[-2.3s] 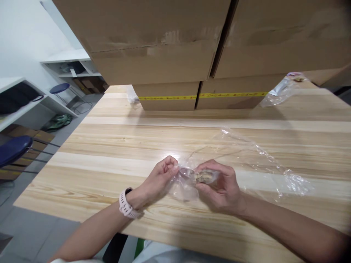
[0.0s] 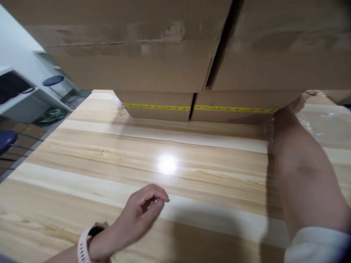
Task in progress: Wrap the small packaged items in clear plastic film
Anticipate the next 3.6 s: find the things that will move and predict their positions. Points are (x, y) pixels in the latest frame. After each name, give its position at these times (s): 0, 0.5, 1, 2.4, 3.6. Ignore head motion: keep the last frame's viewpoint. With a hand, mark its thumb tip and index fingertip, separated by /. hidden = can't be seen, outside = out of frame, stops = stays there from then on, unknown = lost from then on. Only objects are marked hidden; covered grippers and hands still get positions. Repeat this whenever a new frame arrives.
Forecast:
large clear plastic film: (321, 126) (308, 125) (297, 124) stops
small gray item in clear plastic bag: (118, 102) (118, 102) (119, 100) (182, 223) (180, 185)
small clear plastic film piece: hidden hidden hidden (203, 170) (256, 176)
left hand: (164, 199)/(167, 204) (138, 164)/(142, 164) (133, 106)/(130, 95) (156, 194)/(153, 195) (153, 185)/(156, 185)

